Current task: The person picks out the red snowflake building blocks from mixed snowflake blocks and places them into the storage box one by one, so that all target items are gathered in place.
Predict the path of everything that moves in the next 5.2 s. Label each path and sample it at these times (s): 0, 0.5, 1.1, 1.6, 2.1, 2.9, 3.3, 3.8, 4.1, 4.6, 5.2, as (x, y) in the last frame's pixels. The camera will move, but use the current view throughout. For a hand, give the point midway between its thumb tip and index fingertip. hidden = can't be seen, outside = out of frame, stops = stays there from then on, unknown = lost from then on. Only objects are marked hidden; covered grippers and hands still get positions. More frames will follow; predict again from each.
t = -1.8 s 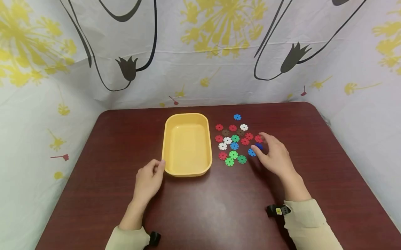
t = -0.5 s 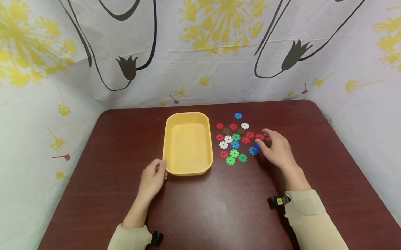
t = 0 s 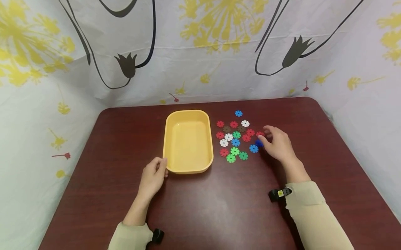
red snowflake block: (261, 135) (261, 135) (260, 134) (261, 134) (262, 134) (264, 133) (262, 128) (252, 125) (245, 123) (228, 117) (215, 119)
right hand: (265, 133) (265, 133) (264, 134) (263, 134) (265, 133) (266, 133) (264, 129) (254, 124) (246, 122) (230, 118) (217, 119)

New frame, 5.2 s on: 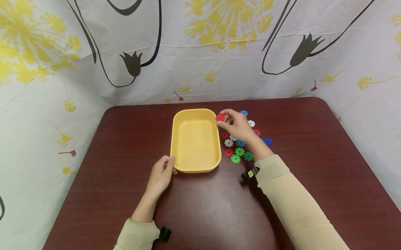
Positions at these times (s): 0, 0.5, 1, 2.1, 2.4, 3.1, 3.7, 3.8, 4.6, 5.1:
red snowflake block: (220, 118) (215, 117) (208, 115) (191, 118) (188, 118) (189, 127) (189, 129) (188, 129) stops
right hand: (222, 118) (217, 117) (210, 116) (192, 119) (190, 119) (189, 128) (191, 130) (190, 128) (192, 118) (204, 111)

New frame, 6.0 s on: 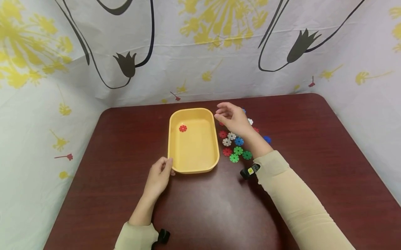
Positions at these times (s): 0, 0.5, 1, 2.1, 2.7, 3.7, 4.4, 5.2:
right hand: (219, 111) (230, 113) (239, 113) (254, 122) (257, 130) stops

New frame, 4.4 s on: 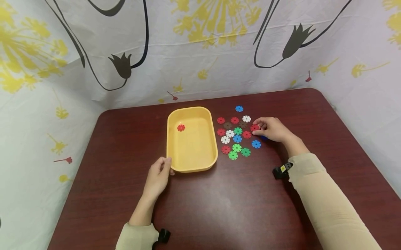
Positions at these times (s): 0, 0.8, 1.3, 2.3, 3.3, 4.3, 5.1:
red snowflake block: (255, 128) (255, 128) (254, 121) (245, 114) (232, 115) (220, 116) (209, 117)
right hand: (257, 129) (256, 130) (255, 122) (246, 115) (233, 115) (221, 117) (210, 118)

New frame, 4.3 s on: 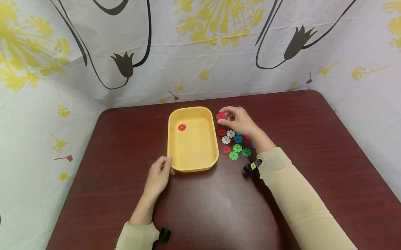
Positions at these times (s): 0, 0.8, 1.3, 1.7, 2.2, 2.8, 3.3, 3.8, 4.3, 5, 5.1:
red snowflake block: (221, 116) (210, 117) (203, 118) (197, 118) (188, 121) (181, 126) (183, 134) stops
left hand: (176, 162) (175, 162) (175, 162) (175, 162) (176, 162) (176, 162) (176, 162) (176, 162) (176, 162) (172, 153) (173, 151)
right hand: (222, 117) (211, 118) (204, 119) (198, 119) (189, 122) (182, 130) (185, 137) (184, 132) (184, 126) (196, 120) (199, 119)

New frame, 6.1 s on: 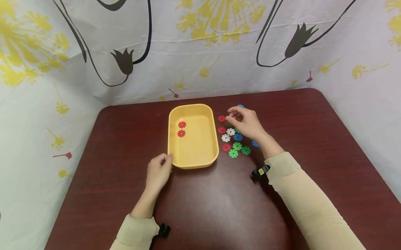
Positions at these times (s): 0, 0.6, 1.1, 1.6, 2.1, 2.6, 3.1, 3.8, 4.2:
red snowflake block: (247, 133) (247, 133) (247, 133) (247, 132) (247, 132) (249, 130) (249, 130) (240, 120) (235, 118)
right hand: (230, 115) (239, 119) (246, 124) (249, 132) (250, 134) (250, 132) (250, 132) (242, 122) (237, 120)

